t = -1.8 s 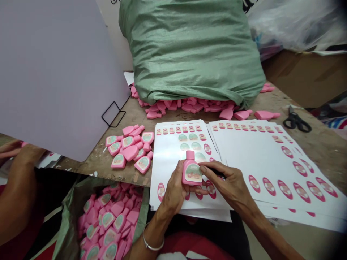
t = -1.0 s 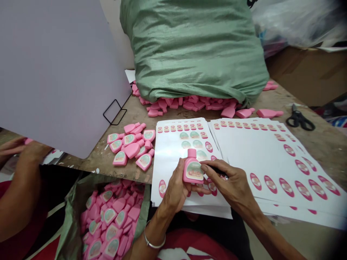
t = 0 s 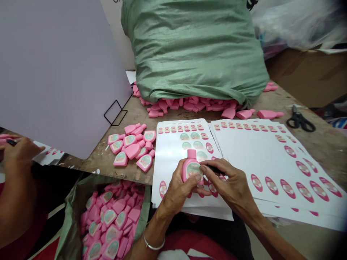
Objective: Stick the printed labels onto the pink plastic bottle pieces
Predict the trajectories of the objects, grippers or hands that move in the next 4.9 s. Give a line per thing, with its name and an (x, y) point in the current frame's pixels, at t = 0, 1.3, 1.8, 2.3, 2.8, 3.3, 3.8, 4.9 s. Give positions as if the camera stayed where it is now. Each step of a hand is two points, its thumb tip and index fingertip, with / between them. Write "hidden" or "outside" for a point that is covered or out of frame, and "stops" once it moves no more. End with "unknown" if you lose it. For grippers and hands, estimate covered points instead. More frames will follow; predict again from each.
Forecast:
black tweezers: (216, 170) hidden (203, 144) (205, 145) (208, 146) (208, 146) (201, 147) (201, 159)
pink plastic bottle piece: (192, 169) (144, 145) (142, 146) (144, 145) hidden hidden hidden hidden
pink plastic bottle piece: (229, 112) hidden (203, 129) (203, 129) (203, 129) (203, 129) (203, 129) (189, 155)
bunch of labelled pink bottle pieces: (133, 147) (133, 147) (131, 144) (135, 147) (122, 174) hidden hidden hidden
left hand: (202, 174)/(198, 162) (143, 150)/(137, 136) (120, 148)/(121, 142) (116, 121)/(122, 122) unknown

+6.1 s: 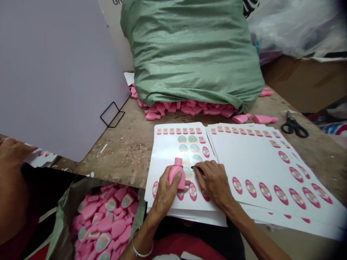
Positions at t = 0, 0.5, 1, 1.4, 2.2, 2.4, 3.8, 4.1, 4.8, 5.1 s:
black tweezers: (198, 170) (198, 172) (205, 173) (198, 175) (195, 174) (196, 175) (194, 174) (188, 162) (205, 128) (210, 118)
pink plastic bottle piece: (177, 175) (177, 175) (176, 174) (176, 175) (174, 173) (175, 174) (174, 176) (178, 178) (128, 155) (135, 148)
green printed label: (188, 173) (186, 173) (186, 174) (177, 177) (174, 175) (174, 176) (173, 177) (176, 180) hidden hidden
left hand: (181, 171)/(182, 168) (180, 169)/(181, 167) (166, 167)/(176, 167) (163, 167)/(176, 165) (159, 165)/(175, 165) (162, 166)/(177, 167) (175, 180)/(175, 169) (181, 181)/(181, 168) (129, 150)/(121, 147) (154, 148)/(154, 144)
right hand: (196, 168)/(196, 170) (193, 172)/(196, 172) (194, 173)/(192, 167) (184, 176)/(182, 172) (181, 175)/(179, 171) (180, 175)/(179, 172) (181, 175)/(183, 167) (173, 171)/(179, 152) (210, 113)/(212, 110) (209, 121)/(210, 114)

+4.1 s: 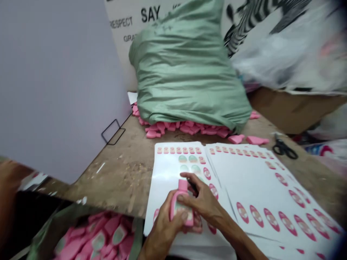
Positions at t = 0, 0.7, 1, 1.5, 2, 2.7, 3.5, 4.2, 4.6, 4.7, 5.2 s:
black tweezers: (191, 185) (207, 145) (210, 136) (212, 156) (200, 177) (199, 181) (200, 189) (197, 175) (261, 146) (258, 148) (247, 157)
pink plastic bottle piece: (182, 204) (129, 173) (139, 165) (142, 164) stops
pink plastic bottle piece: hidden hidden (205, 140) (197, 153) (172, 180) (179, 184) (181, 184) (180, 193) (163, 186) (157, 183) (136, 173)
pink plastic bottle piece: (257, 140) (257, 140) (257, 140) (257, 140) (257, 140) (257, 140) (257, 140) (257, 140) (257, 140) (257, 139) (228, 158)
green printed label: hidden hidden hidden hidden (189, 182) (188, 181) (182, 189) (184, 196) (164, 187) (158, 184) (138, 174)
left hand: (188, 210)/(186, 193) (130, 170)/(121, 166) (158, 169)/(157, 165) (187, 165)/(187, 163) (175, 175)/(177, 177) (181, 178)/(183, 178) (169, 176)/(184, 176) (202, 202)/(195, 185) unknown
right hand: (179, 197)/(183, 174) (208, 133)/(210, 130) (208, 141)/(208, 134) (205, 146)/(208, 158) (196, 175)/(197, 176) (193, 181)/(197, 182) (189, 188)/(187, 183) (187, 191)/(188, 166) (253, 144)/(254, 143) (263, 140)/(267, 138) (249, 150)/(252, 154)

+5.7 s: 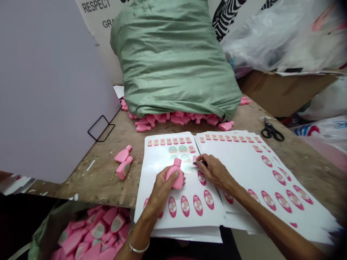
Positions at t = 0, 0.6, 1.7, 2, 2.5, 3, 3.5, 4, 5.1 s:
black tweezers: (201, 162) (200, 165) (198, 167) (195, 169) (200, 169) (200, 173) (196, 177) (195, 175) (230, 123)
green printed label: (188, 170) (188, 170) (188, 170) (189, 172) (190, 170) (182, 172) (178, 176) (178, 175) hidden
left hand: (179, 170)/(182, 170) (185, 166)/(185, 166) (185, 166)/(185, 166) (184, 166)/(184, 167) (183, 166)/(184, 166) (168, 164)/(181, 164) (163, 166)/(179, 167) (170, 168)/(180, 166) unknown
right hand: (198, 161)/(197, 162) (197, 165)/(198, 166) (194, 167)/(197, 167) (193, 168)/(197, 169) (192, 168)/(198, 168) (189, 169)/(188, 167) (183, 176)/(182, 172) (183, 174)/(182, 171) (223, 124)/(230, 126)

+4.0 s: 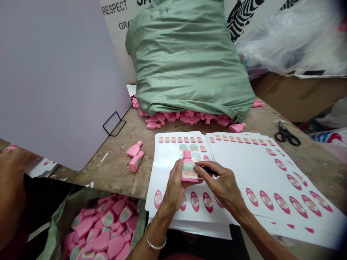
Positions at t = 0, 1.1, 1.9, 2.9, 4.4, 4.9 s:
black tweezers: (208, 170) (242, 124) (199, 181) (208, 157) stops
pink plastic bottle piece: (189, 168) hidden (131, 163) stops
pink plastic bottle piece: (236, 127) (237, 126) (190, 173) (190, 163) stops
green printed label: (190, 170) hidden (130, 162) stops
right hand: (196, 169)/(194, 166) (234, 125)/(241, 127) (194, 185)/(194, 168) (207, 155)/(207, 156) (203, 157)/(204, 158) (202, 158)/(206, 159)

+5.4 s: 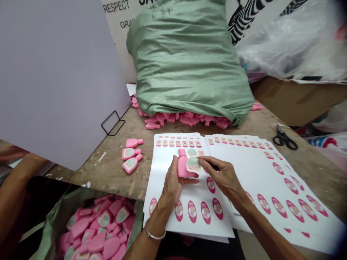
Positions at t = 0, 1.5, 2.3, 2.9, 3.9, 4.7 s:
black tweezers: (211, 165) (194, 156) (158, 125) (190, 145) (191, 160) (195, 163)
pink plastic bottle piece: (184, 165) (186, 168) (137, 161) stops
green printed label: (194, 165) (186, 170) (138, 162) stops
left hand: (176, 155)/(190, 159) (193, 171)/(193, 163) (138, 160)/(136, 152) (177, 164)/(176, 168) (181, 156)/(178, 160) (166, 153)/(183, 158)
right hand: (201, 162)/(198, 160) (186, 162)/(189, 149) (156, 127)/(157, 126) (184, 149)/(185, 154) (188, 160)/(191, 161) (185, 160)/(182, 160)

